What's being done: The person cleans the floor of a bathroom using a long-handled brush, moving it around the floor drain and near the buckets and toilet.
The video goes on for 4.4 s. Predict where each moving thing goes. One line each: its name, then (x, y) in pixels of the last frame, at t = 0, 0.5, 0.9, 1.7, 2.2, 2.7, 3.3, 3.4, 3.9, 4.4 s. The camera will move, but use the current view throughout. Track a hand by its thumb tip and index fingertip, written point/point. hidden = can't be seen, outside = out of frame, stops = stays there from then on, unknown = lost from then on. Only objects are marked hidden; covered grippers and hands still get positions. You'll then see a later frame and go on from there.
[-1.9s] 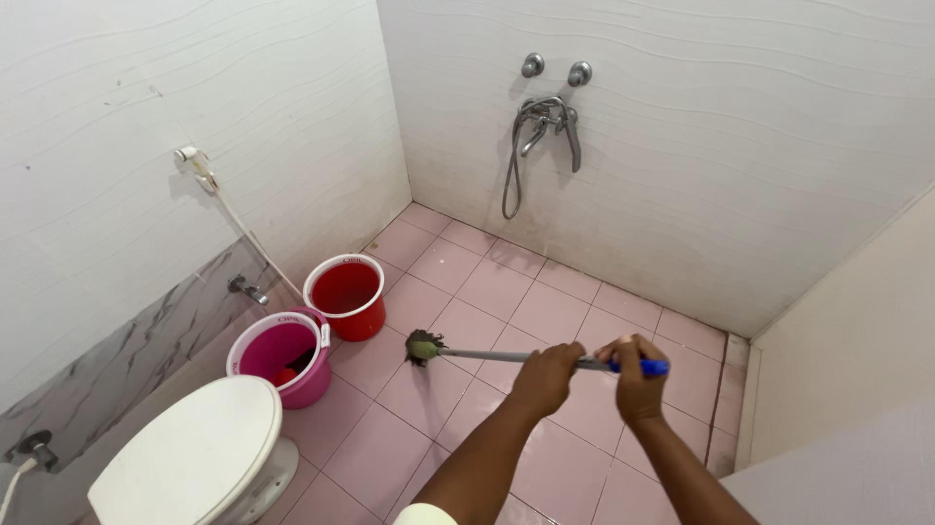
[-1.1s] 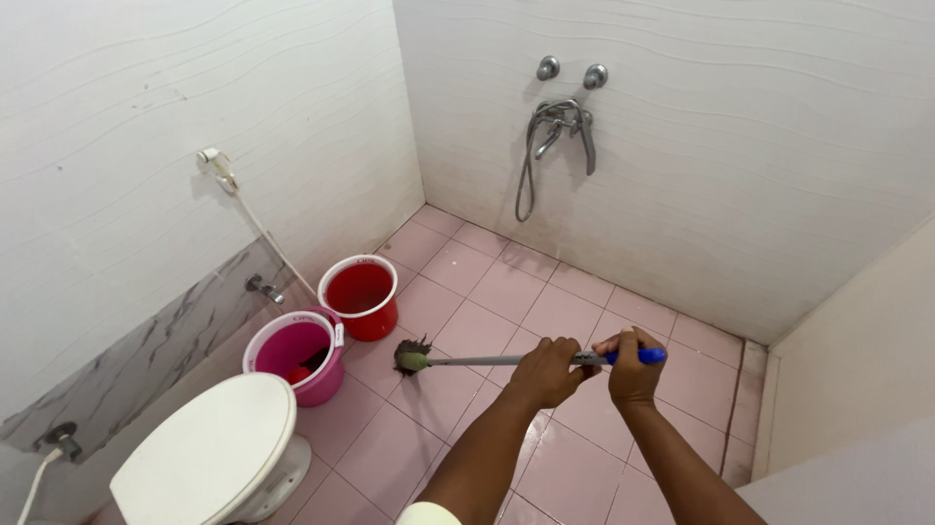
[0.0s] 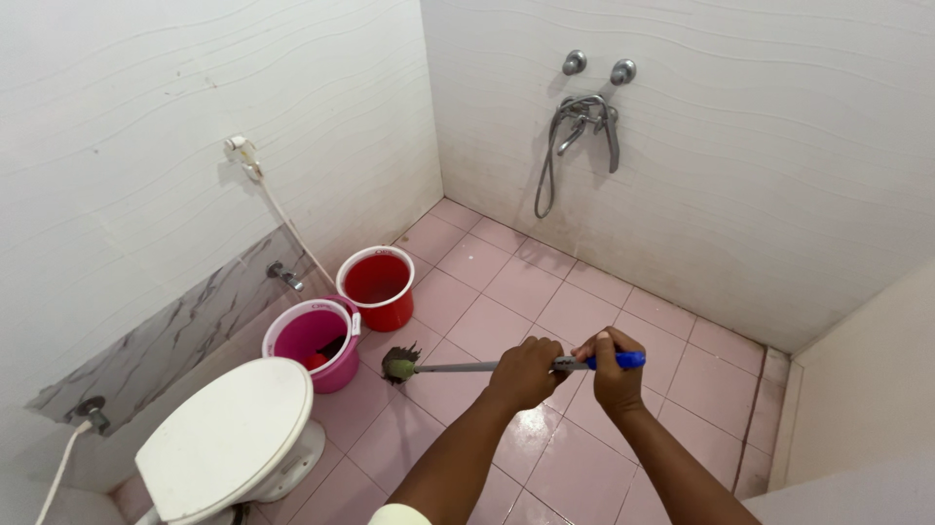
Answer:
long-handled mop with green head and blue tip: (486, 366) (467, 369) (476, 368) (454, 358) (472, 355) (452, 366) (495, 363) (494, 363) (468, 368) (473, 364)
left hand: (571, 370)/(556, 366) (532, 386)/(521, 383) (558, 373)/(536, 380) (510, 369)/(500, 370) (542, 352)/(533, 353) (517, 377)/(503, 381) (580, 348)/(564, 355) (577, 353)/(559, 359) (535, 368)/(525, 374) (550, 344)/(536, 352)
right hand: (603, 333)/(587, 354) (553, 363)/(543, 375) (576, 341)/(568, 364) (521, 354)/(524, 370) (563, 313)/(553, 337) (529, 363)/(526, 380) (614, 300)/(607, 328) (612, 303)/(603, 330) (564, 339)/(555, 364) (578, 298)/(575, 323)

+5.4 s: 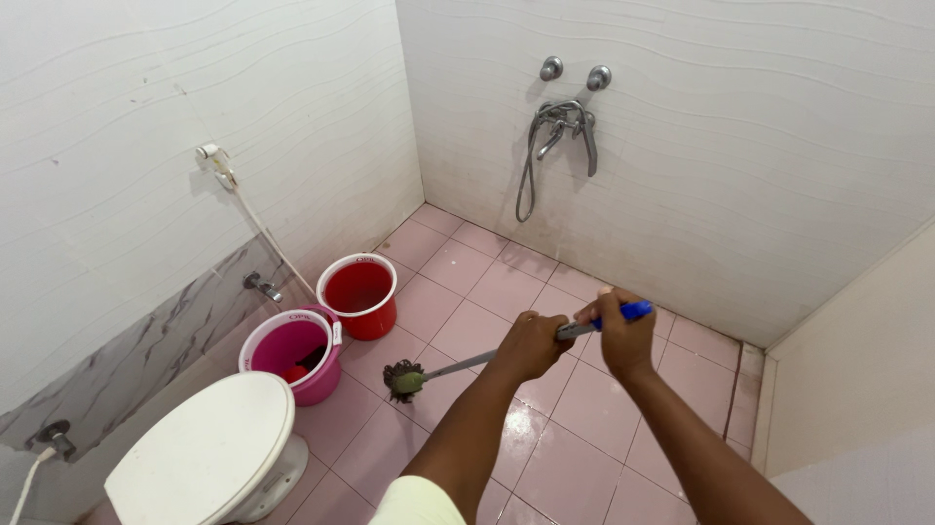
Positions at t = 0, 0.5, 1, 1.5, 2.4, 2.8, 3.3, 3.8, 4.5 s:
long-handled mop with green head and blue tip: (485, 357) (466, 362) (520, 352) (489, 349) (506, 358) (490, 358) (529, 361) (653, 376) (665, 360)
left hand: (570, 339)/(562, 343) (529, 370)/(522, 373) (595, 349)/(587, 349) (549, 359)/(541, 364) (584, 355)/(580, 352) (548, 367)/(539, 370) (597, 372)/(592, 372) (747, 406)/(734, 401) (739, 397)/(729, 393)
right hand: (604, 289)/(596, 313) (553, 342)/(543, 361) (637, 307)/(625, 330) (566, 337)/(559, 353) (613, 308)/(603, 336) (571, 340)/(562, 366) (645, 338)/(634, 367) (851, 364)/(833, 393) (829, 364)/(808, 389)

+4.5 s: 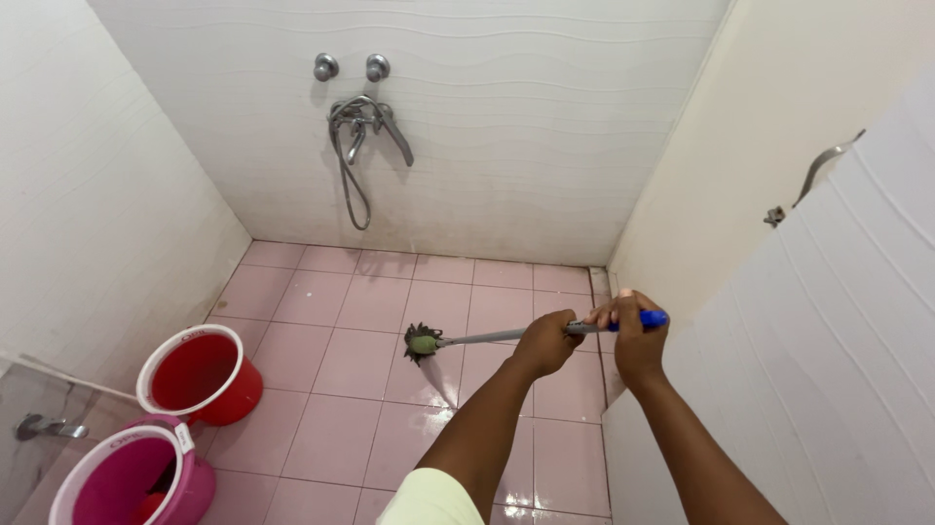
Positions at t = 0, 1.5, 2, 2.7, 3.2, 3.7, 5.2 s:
long-handled mop with green head and blue tip: (510, 334) (457, 342) (389, 349) (381, 356) (341, 355) (293, 351) (310, 360)
left hand: (579, 337)/(571, 337) (530, 342)/(517, 344) (443, 366)/(435, 361) (452, 350)/(442, 358) (405, 361)/(394, 358) (344, 363)/(339, 355) (369, 362)/(361, 361)
right hand: (626, 290)/(619, 318) (560, 304)/(555, 330) (447, 351)/(445, 369) (465, 313)/(457, 341) (403, 339)/(399, 359) (325, 366)/(331, 368) (354, 362)/(353, 371)

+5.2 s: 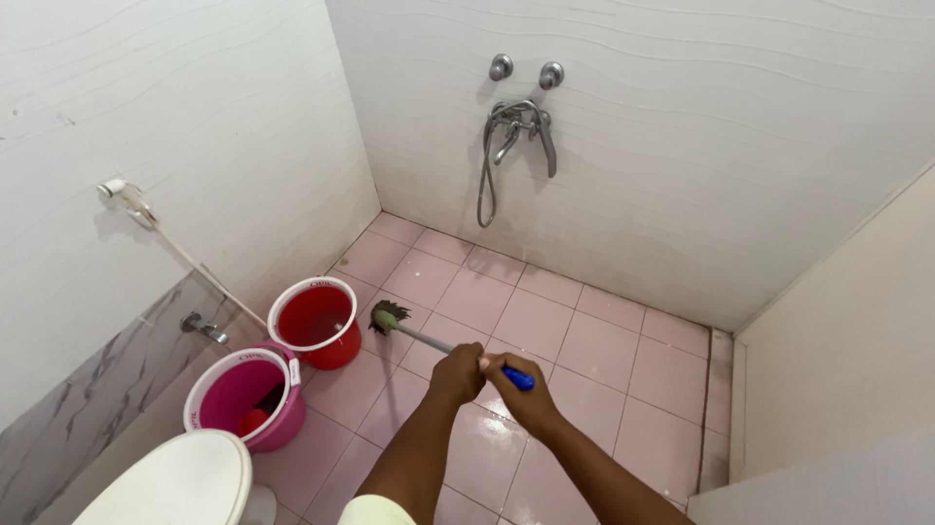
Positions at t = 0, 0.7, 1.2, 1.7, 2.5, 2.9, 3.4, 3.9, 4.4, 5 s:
long-handled mop with green head and blue tip: (440, 346) (528, 351) (506, 352) (492, 353) (710, 403) (691, 391) (652, 375) (669, 393) (593, 368) (675, 416)
left hand: (486, 364)/(479, 361) (617, 331)/(608, 333) (572, 353)/(573, 348) (557, 360)/(559, 356) (827, 439)/(831, 433) (761, 423)/(770, 425) (715, 421)/(703, 411) (768, 429)/(752, 422) (641, 407)/(635, 399) (787, 469)/(767, 458)
right hand: (485, 364)/(480, 372) (643, 284)/(646, 316) (591, 314)/(593, 340) (580, 333)/(579, 356) (932, 416)/(908, 442) (849, 413)/(824, 433) (758, 404)/(738, 417) (825, 398)/(810, 419) (672, 402)/(662, 410) (858, 457)/(831, 476)

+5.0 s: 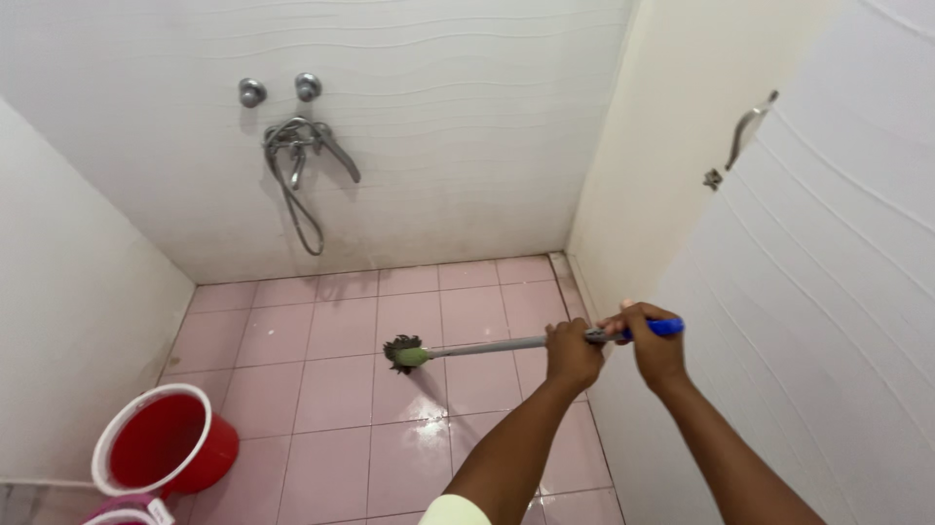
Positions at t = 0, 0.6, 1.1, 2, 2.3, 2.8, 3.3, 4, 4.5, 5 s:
long-handled mop with green head and blue tip: (514, 343) (596, 344) (556, 326) (569, 331) (542, 320) (524, 322) (578, 324) (573, 312) (579, 313) (556, 318)
left hand: (602, 337)/(589, 337) (676, 359)/(659, 360) (599, 361)/(597, 343) (648, 350)/(637, 349) (605, 342)/(594, 337) (577, 352)/(564, 340) (648, 338)/(641, 334) (622, 335)/(616, 326) (641, 329)/(633, 309) (625, 327)/(614, 317)
right hand: (626, 304)/(618, 326) (694, 333)/(679, 351) (613, 339)/(607, 351) (679, 313)/(657, 335) (622, 313)/(610, 331) (580, 329)/(575, 347) (675, 303)/(661, 323) (633, 305)/(621, 320) (659, 296)/(644, 310) (641, 294)/(635, 314)

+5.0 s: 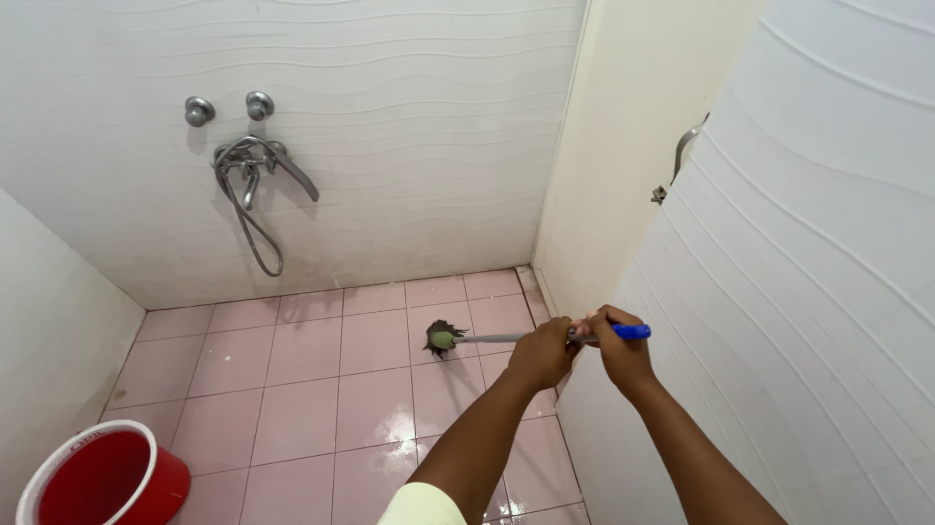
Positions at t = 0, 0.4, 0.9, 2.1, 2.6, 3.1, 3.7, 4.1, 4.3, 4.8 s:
long-handled mop with green head and blue tip: (511, 338) (468, 333) (459, 343) (414, 345) (419, 353) (386, 363) (407, 381) (345, 404) (334, 409) (419, 389)
left hand: (579, 345)/(569, 335) (515, 357)/(515, 337) (537, 341)/(521, 335) (478, 356)/(468, 346) (488, 354)/(477, 344) (445, 377)/(435, 370) (490, 357)/(476, 352) (419, 395)/(408, 389) (403, 407)/(395, 397) (501, 377)/(495, 370)
right hand: (592, 313)/(586, 332) (519, 338)/(516, 350) (538, 312)/(537, 334) (473, 347)/(465, 348) (491, 339)/(483, 344) (441, 372)/(434, 374) (514, 310)/(504, 329) (431, 371)/(424, 385) (416, 388)/(409, 397) (534, 348)/(524, 359)

